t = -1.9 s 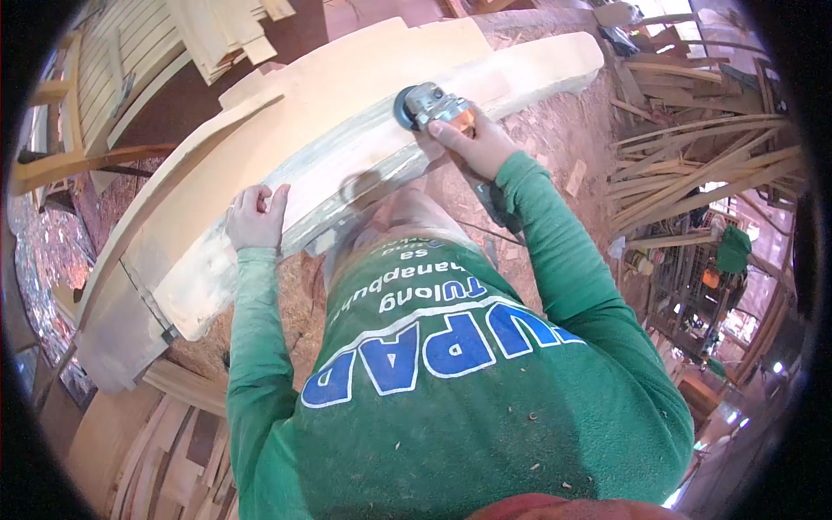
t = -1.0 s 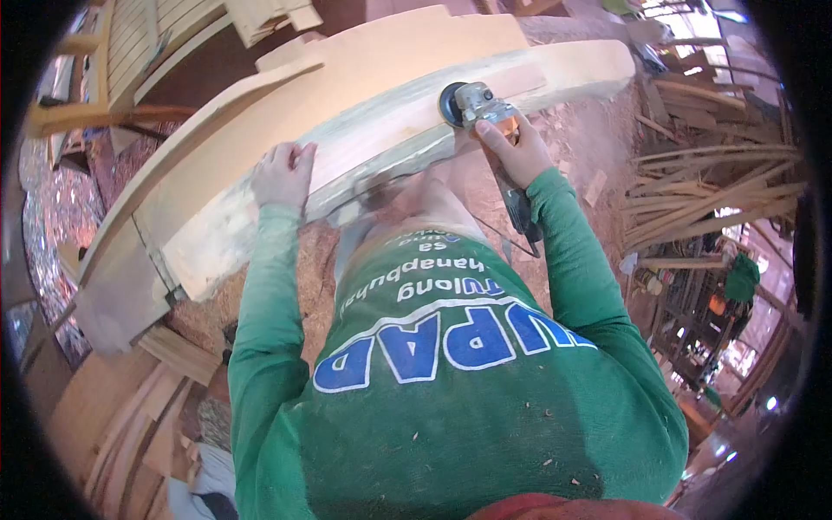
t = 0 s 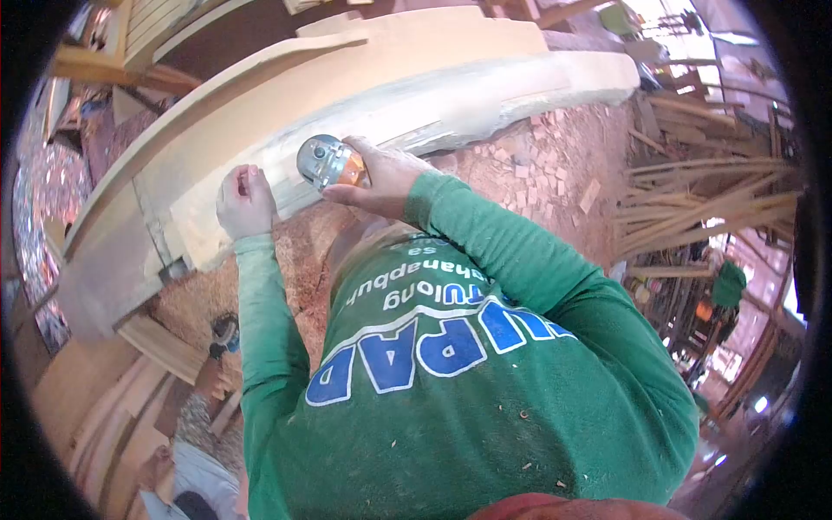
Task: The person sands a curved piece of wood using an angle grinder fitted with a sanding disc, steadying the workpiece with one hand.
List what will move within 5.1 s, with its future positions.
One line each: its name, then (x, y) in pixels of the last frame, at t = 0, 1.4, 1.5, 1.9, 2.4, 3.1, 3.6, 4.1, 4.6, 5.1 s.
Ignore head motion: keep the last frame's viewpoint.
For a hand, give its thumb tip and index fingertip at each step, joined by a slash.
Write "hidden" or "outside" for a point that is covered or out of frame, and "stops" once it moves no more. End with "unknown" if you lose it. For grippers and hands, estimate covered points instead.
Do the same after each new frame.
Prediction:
angle grinder with sanding disc: (356, 174) (598, 105) (601, 101) (515, 103) (342, 154) (618, 126) (628, 113) (622, 104) (618, 106) (623, 125)
pale wooden slat: (422, 114) (501, 80) (499, 79) (453, 88) (437, 89) (490, 87) outside outside stops
left hand: (256, 168)/(249, 169) (362, 106)/(345, 99) (358, 106)/(340, 97) (342, 108)/(329, 100) (236, 153)/(225, 148) (388, 140)/(364, 121) outside outside outside (379, 88)/(368, 56)
right hand: (331, 197)/(355, 139) (594, 89)/(589, 88) (598, 81)/(587, 83) (502, 102)/(504, 81) (327, 180)/(336, 128) (610, 110)/(616, 107) (621, 106)/(632, 104) (614, 99)/(626, 95) (607, 100)/(619, 93) (614, 114)/(624, 104)

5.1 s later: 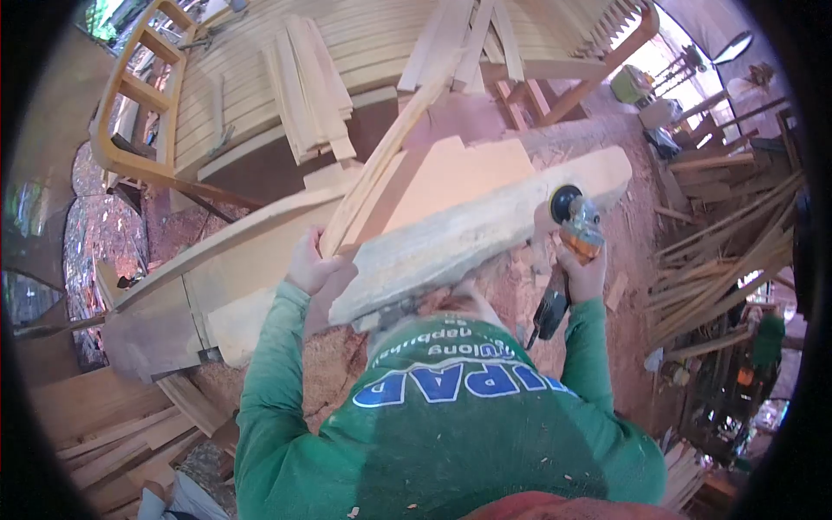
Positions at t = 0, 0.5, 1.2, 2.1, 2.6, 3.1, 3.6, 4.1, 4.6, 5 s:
angle grinder with sanding disc: (575, 255) (483, 313) (422, 302) (526, 253) (390, 302) (302, 323) (294, 323) (290, 327) (383, 310) (473, 280)
orange-grained wooden slat: (386, 153) (396, 283) (405, 273) (400, 266) (382, 268) (382, 268) (382, 268) (382, 268) (382, 268) (400, 267)
left hand: (339, 260)/(333, 230) (315, 338)/(308, 309) (326, 328)/(314, 304) (356, 301)/(347, 280) (253, 329)/(244, 318) (229, 320)/(221, 310) (227, 322)/(220, 311) (227, 321)/(220, 311) (221, 321)/(214, 314) (314, 300)/(289, 282)
right hand: (561, 247)/(580, 229) (469, 308)/(484, 286) (398, 314)/(430, 277) (514, 247)/(521, 232) (370, 308)/(384, 274) (282, 338)/(304, 295) (277, 338)/(296, 301) (271, 344)/(291, 299) (358, 317)/(387, 280) (453, 280)/(479, 253)

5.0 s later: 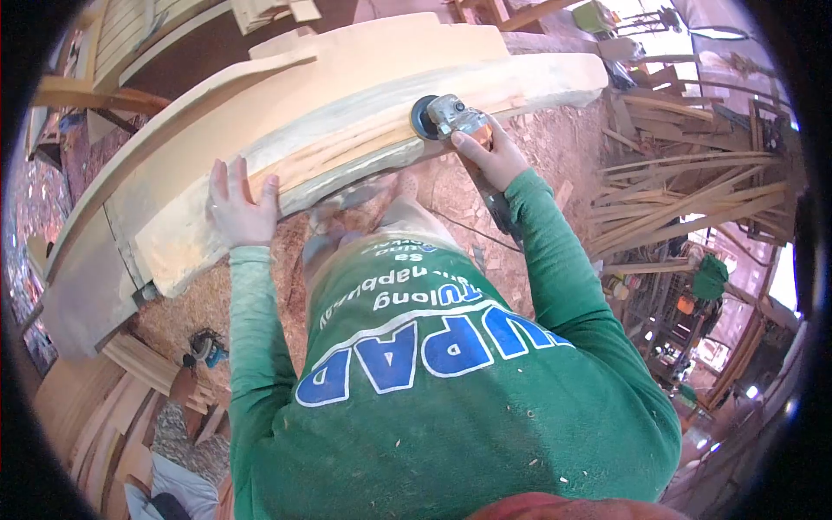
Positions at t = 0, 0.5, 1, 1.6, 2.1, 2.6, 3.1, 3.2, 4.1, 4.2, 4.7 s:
angle grinder with sanding disc: (473, 144) (553, 125) (471, 142) (294, 192) (259, 205) (384, 160) (490, 130) (508, 124) (560, 126) (549, 129) (511, 125)
orange-grained wooden slat: (377, 133) (406, 121) (365, 142) (305, 171) (305, 171) (317, 156) (384, 128) (396, 124) (435, 115) (422, 118) (378, 137)
left hand: (270, 178)/(237, 159) (293, 169)/(266, 147) (344, 185)/(326, 154) (202, 249)/(184, 233) (206, 250)/(201, 239) (251, 177)/(246, 169) (291, 155)/(271, 159) (290, 153)/(271, 159) (286, 146)/(270, 163) (285, 146)/(268, 163) (271, 148)/(260, 161)
right hand: (456, 139)/(473, 118) (546, 109)/(546, 102) (452, 126)/(460, 111) (260, 213)/(309, 170) (226, 227)/(269, 207) (350, 153)/(376, 161) (474, 113)/(480, 133) (495, 108)/(498, 127) (552, 106)/(541, 123) (540, 111)/(531, 123) (496, 106)/(494, 123)

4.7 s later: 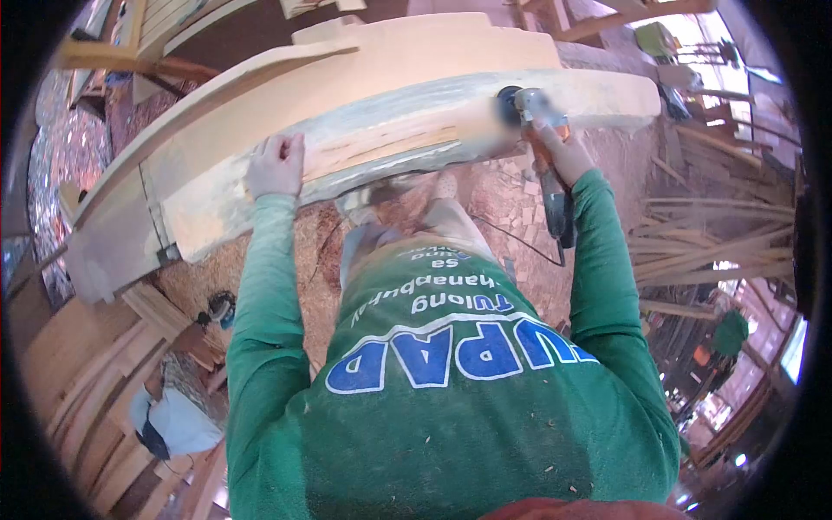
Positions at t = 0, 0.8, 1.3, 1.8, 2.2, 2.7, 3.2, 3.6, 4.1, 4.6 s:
angle grinder with sanding disc: (550, 144) (297, 206) (300, 203) (441, 155) (561, 132) (578, 142) (446, 164) (324, 195) (288, 208) (387, 175)
orange-grained wooden slat: (403, 142) (336, 171) (336, 171) (365, 151) (434, 125) (439, 125) (345, 161) (358, 159) (358, 159) (384, 147)
left hand: (300, 137)/(289, 148) (210, 228)/(208, 229) (236, 210)/(232, 211) (314, 161)/(302, 162) (330, 144)/(315, 156) (327, 145)/(312, 155) (268, 202)/(261, 196) (239, 231)/(233, 229) (235, 228)/(229, 227) (297, 183)/(292, 177)
right hand: (535, 123)/(533, 139) (265, 230)/(318, 219) (269, 228)/(315, 213) (405, 151)/(422, 152) (549, 116)/(547, 132) (574, 119)/(566, 131) (424, 162)/(443, 163) (301, 212)/(334, 204) (262, 229)/(301, 212) (361, 187)/(388, 176)

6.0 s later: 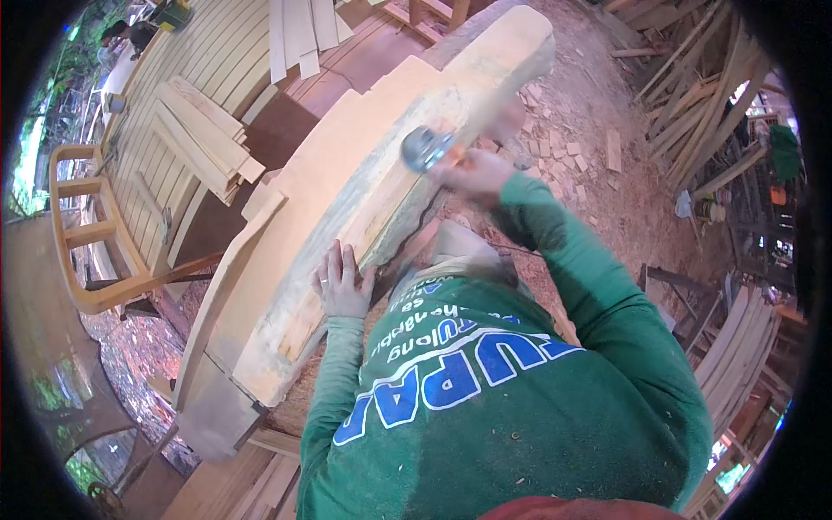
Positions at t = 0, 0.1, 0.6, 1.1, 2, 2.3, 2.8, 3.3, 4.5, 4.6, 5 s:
angle grinder with sanding disc: (458, 164) (489, 138) (493, 146) (518, 175) (369, 246) (317, 310) (283, 348) (307, 323) (389, 215) (427, 183) (444, 168)
orange-grained wooden slat: (380, 208) (375, 212) (365, 227) (350, 235) (321, 274) (318, 279) (318, 279) (322, 276) (359, 238) (361, 233) (364, 232)
left hand: (372, 269)/(348, 245) (372, 269)/(347, 246) (371, 270)/(345, 248) (338, 255)/(328, 241) (305, 335)/(284, 328) (299, 365)/(285, 357) (291, 390)/(285, 386) (278, 349)/(265, 343) (327, 254)/(318, 265) (329, 248)/(320, 260) (327, 247)/(318, 260)
right hand: (431, 171)/(441, 172) (462, 148)/(471, 154) (469, 155)/(487, 159) (518, 158)/(509, 168) (337, 257)/(372, 234) (296, 324)/(329, 307) (273, 369)/(300, 344) (291, 346)/(321, 319) (368, 238)/(391, 228) (407, 197)/(419, 192) (424, 185)/(439, 173)

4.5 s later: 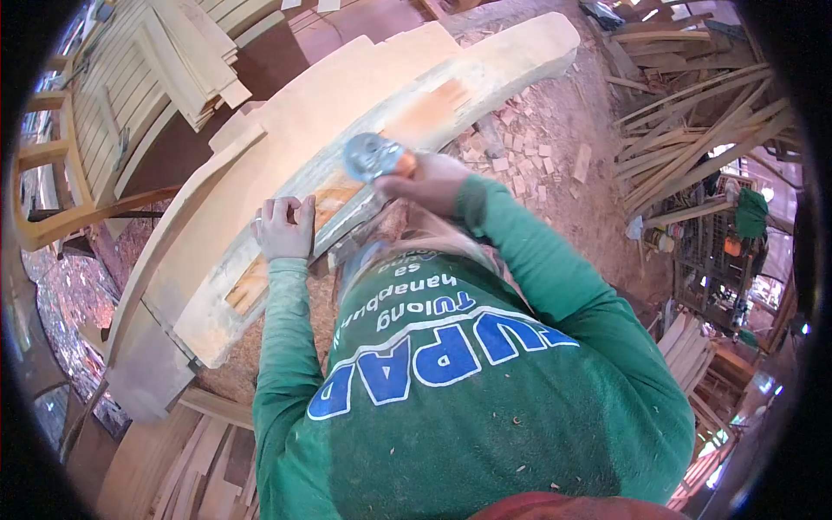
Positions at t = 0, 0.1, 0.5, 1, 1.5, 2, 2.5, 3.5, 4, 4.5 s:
angle grinder with sanding disc: (402, 168) (445, 146) (461, 135) (493, 105) (465, 131) (302, 261) (255, 315) (495, 117) (436, 149) (292, 263)
left hand: (311, 199)/(296, 210) (315, 193)/(301, 205) (313, 191)/(298, 205) (311, 192)/(297, 205) (346, 205)/(341, 207) (298, 279)/(330, 251) (229, 333)/(258, 302) (498, 93)/(502, 114) (434, 127)/(455, 139) (266, 267)/(315, 248)
right hand: (379, 187)/(395, 182) (426, 154)/(429, 152) (444, 146)/(450, 139) (477, 103)/(484, 112) (445, 124)/(461, 131) (270, 275)/(303, 256) (252, 325)/(266, 300) (487, 114)/(482, 112) (429, 147)/(431, 143) (289, 269)/(305, 244)

